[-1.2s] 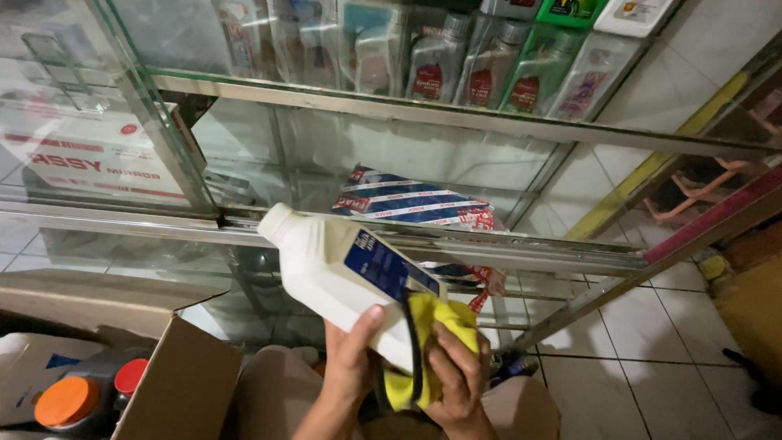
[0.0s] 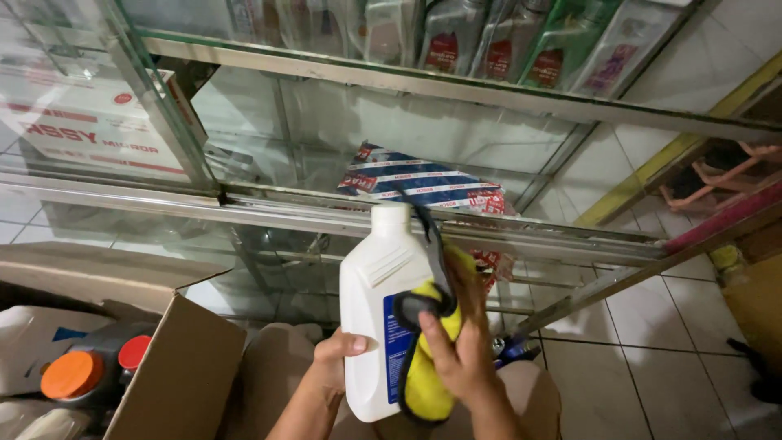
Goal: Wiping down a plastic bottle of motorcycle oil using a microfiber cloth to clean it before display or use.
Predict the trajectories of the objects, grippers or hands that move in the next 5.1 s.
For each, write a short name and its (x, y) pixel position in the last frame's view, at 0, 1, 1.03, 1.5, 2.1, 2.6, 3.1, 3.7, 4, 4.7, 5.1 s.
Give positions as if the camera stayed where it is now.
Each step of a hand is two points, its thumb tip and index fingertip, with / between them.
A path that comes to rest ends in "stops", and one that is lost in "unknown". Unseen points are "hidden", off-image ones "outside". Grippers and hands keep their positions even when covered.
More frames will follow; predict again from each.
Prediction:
white oil bottle with blue label: (389, 315) (395, 323) (395, 323) (403, 328) stops
yellow microfiber cloth with black trim: (433, 330) (447, 318) (446, 318) (455, 317) (464, 324) (459, 323) (450, 330) (453, 331) (468, 319) (461, 314) (457, 310)
left hand: (358, 349)/(391, 311) (369, 350)/(401, 314) (370, 351)/(401, 316) (382, 373)/(407, 303) (391, 386)/(422, 313) (392, 382)/(426, 323) (389, 379)/(421, 316) (393, 372)/(413, 316) (398, 377)/(420, 314) (401, 373)/(418, 308) (403, 374)/(419, 308)
right hand: (422, 309)/(437, 256) (427, 318)/(433, 277) (425, 320)/(430, 278) (451, 301)/(458, 269) (448, 300)/(466, 286) (445, 295)/(458, 283) (424, 307)/(440, 291) (430, 309)/(445, 293) (458, 285)/(472, 268) (443, 292)/(453, 280) (441, 280)/(449, 274)

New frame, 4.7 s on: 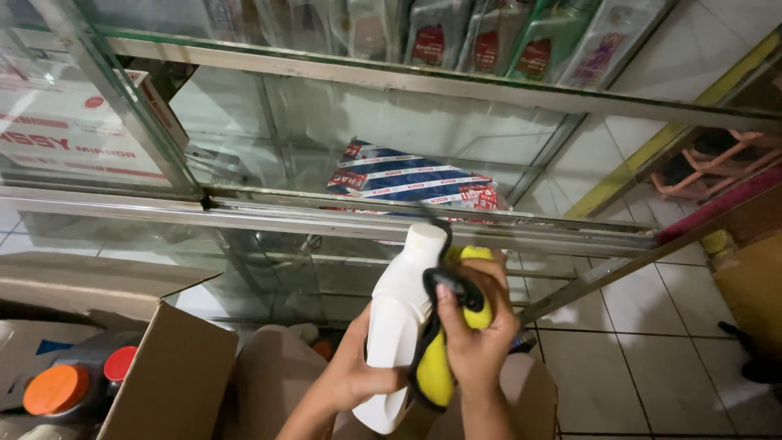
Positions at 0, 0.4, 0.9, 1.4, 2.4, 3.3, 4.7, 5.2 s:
white oil bottle with blue label: (398, 330) (398, 333) (400, 332) (359, 300) (383, 266) (353, 283) (394, 329) (388, 314)
yellow microfiber cloth with black trim: (455, 315) (450, 311) (453, 310) (403, 325) (424, 346) (430, 378) (429, 291) (445, 346)
left hand: (395, 377)/(411, 309) (398, 377)/(413, 309) (398, 377)/(416, 310) (350, 353)/(360, 296) (432, 330)/(331, 229) (331, 344)/(345, 276) (399, 383)/(410, 318) (367, 379)/(396, 291)
right hand: (436, 293)/(446, 281) (433, 281)/(441, 274) (441, 282)/(447, 270) (381, 360)/(371, 321) (385, 369)/(435, 308) (418, 346)/(415, 318) (417, 342)/(409, 291) (438, 313)/(417, 291)

